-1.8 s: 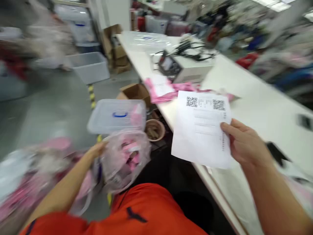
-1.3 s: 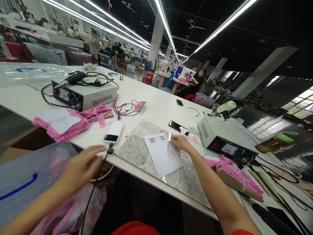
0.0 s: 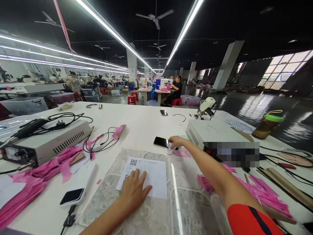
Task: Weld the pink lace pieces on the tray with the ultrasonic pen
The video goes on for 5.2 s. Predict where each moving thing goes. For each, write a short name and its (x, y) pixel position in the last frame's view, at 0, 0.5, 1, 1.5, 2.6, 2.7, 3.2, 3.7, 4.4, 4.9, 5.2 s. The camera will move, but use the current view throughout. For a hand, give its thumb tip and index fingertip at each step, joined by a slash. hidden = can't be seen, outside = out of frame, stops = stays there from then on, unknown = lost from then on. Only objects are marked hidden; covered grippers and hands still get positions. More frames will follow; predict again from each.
black smartphone: (162, 142) (162, 142) (165, 145) (165, 138) (117, 207) (116, 204) (119, 212) (119, 218) (121, 223) (126, 222) (122, 222)
small white paper slip: (171, 148) (188, 145) (186, 149) (183, 153) stops
left hand: (148, 185)/(145, 173) (148, 185)/(146, 174) (148, 187)/(146, 173) (146, 190)/(145, 180) (110, 196)/(117, 191) (108, 194)/(115, 189) (111, 195)/(124, 194) (113, 197)/(123, 197) (117, 200)/(127, 199) (119, 208)/(132, 202) (114, 203)/(127, 197)
right hand: (169, 145)/(170, 142) (186, 142)/(188, 141) (164, 143)/(165, 140) (165, 134)/(168, 135) (131, 198)/(125, 191) (134, 195)/(130, 189) (146, 200)/(143, 183) (132, 190)/(130, 206) (128, 206)/(130, 193) (126, 186)/(135, 178) (136, 191)/(132, 180)

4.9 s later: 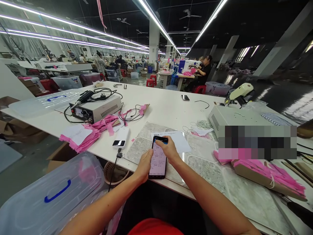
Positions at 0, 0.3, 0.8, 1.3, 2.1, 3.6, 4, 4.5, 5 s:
black smartphone: (158, 157) (156, 157) (153, 154) (157, 154) (160, 161) (158, 159) (157, 158) stops
left hand: (155, 148)/(160, 151) (151, 145)/(156, 148) (148, 143)/(152, 146) (150, 145)/(157, 147) (151, 147)/(160, 149) (152, 148)/(157, 149) (151, 147)/(156, 149) (153, 147)/(158, 148) (151, 146)/(157, 146)
right hand: (156, 140)/(161, 138) (164, 144)/(159, 139) (169, 141)/(166, 137) (177, 157)/(171, 152) (176, 158)/(171, 153) (165, 158)/(167, 164) (166, 164)/(162, 162) (167, 168)/(163, 162) (170, 170)/(162, 159)

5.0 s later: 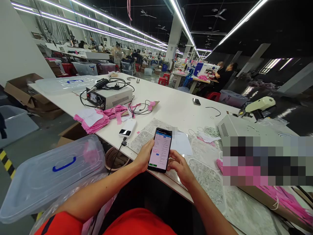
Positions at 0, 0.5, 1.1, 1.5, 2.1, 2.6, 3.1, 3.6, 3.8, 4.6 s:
black smartphone: (160, 150) (161, 148) (161, 152) (165, 155) (165, 155) (165, 157) (164, 155) (164, 156) (162, 155) (159, 150)
left hand: (157, 139)/(161, 141) (157, 138)/(162, 137) (157, 140)/(162, 140) (162, 143)/(166, 143) (163, 143)/(166, 143) (163, 144)/(166, 145) (161, 144)/(165, 143) (161, 144)/(165, 145) (160, 143)/(164, 144) (155, 140)/(158, 141)
right hand: (170, 165)/(164, 154) (157, 165)/(165, 148) (171, 156)/(173, 141) (175, 145)/(177, 135) (175, 147)/(176, 135) (171, 141)/(175, 131) (168, 147)/(168, 143) (169, 146)/(168, 144) (168, 148)/(167, 143) (166, 151)/(166, 143)

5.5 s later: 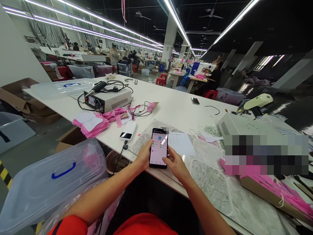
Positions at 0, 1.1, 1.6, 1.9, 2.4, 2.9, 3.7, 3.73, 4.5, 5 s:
black smartphone: (159, 148) (166, 152) (164, 151) (164, 151) (164, 150) (164, 152) (162, 149) (162, 148) (160, 145) (183, 125)
left hand: (154, 138)/(158, 140) (163, 142)/(167, 141) (160, 140)/(165, 141) (160, 140)/(164, 142) (161, 140)/(164, 142) (161, 141)/(164, 143) (160, 139)/(163, 139) (159, 138)/(162, 138) (156, 136)/(160, 137) (160, 132)/(160, 129)
right hand: (163, 158)/(163, 144) (164, 145)/(169, 142) (168, 151)/(167, 140) (169, 154)/(168, 141) (166, 155)/(168, 140) (167, 146)/(169, 137) (171, 140)/(172, 132) (171, 143)/(172, 134) (169, 153)/(166, 142) (186, 127)/(185, 129)

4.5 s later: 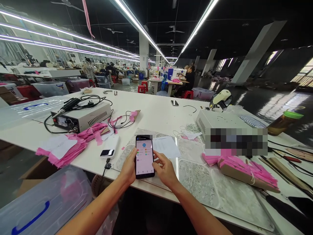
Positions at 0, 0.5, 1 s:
black smartphone: (145, 156) (165, 130) (174, 131)
left hand: (138, 148)/(143, 148) (143, 142)/(144, 139) (154, 155)/(152, 145)
right hand: (154, 163)/(150, 151) (168, 131)/(168, 134) (182, 130)/(183, 129)

